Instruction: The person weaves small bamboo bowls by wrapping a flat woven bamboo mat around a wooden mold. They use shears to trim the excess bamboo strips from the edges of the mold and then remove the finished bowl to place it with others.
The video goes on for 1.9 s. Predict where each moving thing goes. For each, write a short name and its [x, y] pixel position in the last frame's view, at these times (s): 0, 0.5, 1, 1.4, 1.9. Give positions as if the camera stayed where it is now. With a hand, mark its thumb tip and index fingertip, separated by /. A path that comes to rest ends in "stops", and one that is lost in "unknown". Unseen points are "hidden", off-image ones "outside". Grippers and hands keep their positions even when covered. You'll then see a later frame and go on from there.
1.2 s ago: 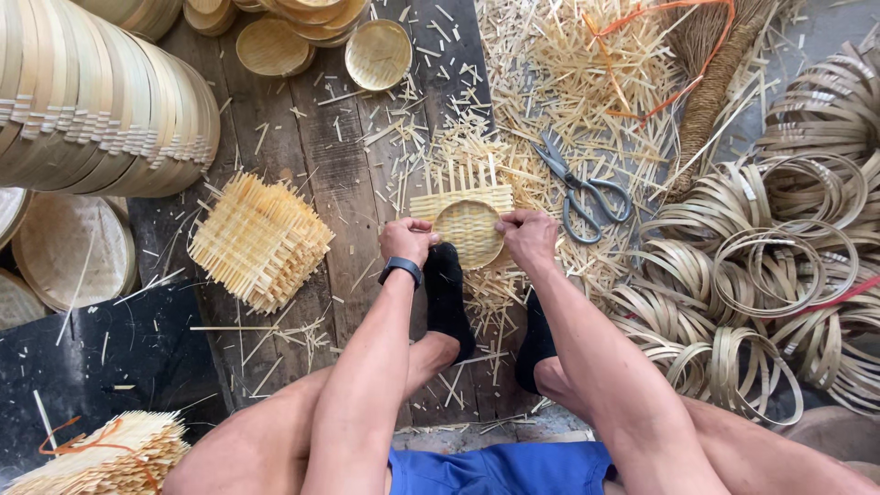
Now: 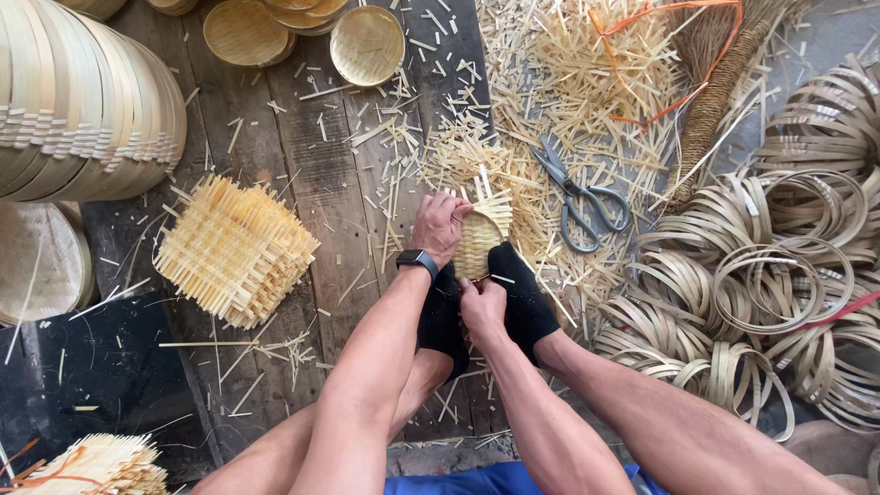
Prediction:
small woven bamboo bowl with round rim: [477, 243] [468, 241] [460, 237] [453, 240] [479, 213]
left hand: [470, 205]/[466, 204] [462, 204]/[458, 204] [438, 201]/[429, 196] [431, 219]/[431, 224] [462, 223]/[462, 195]
right hand: [463, 277]/[461, 290] [486, 212]/[492, 222] [460, 192]/[460, 195] [440, 206]/[457, 213] [651, 171]/[663, 175]

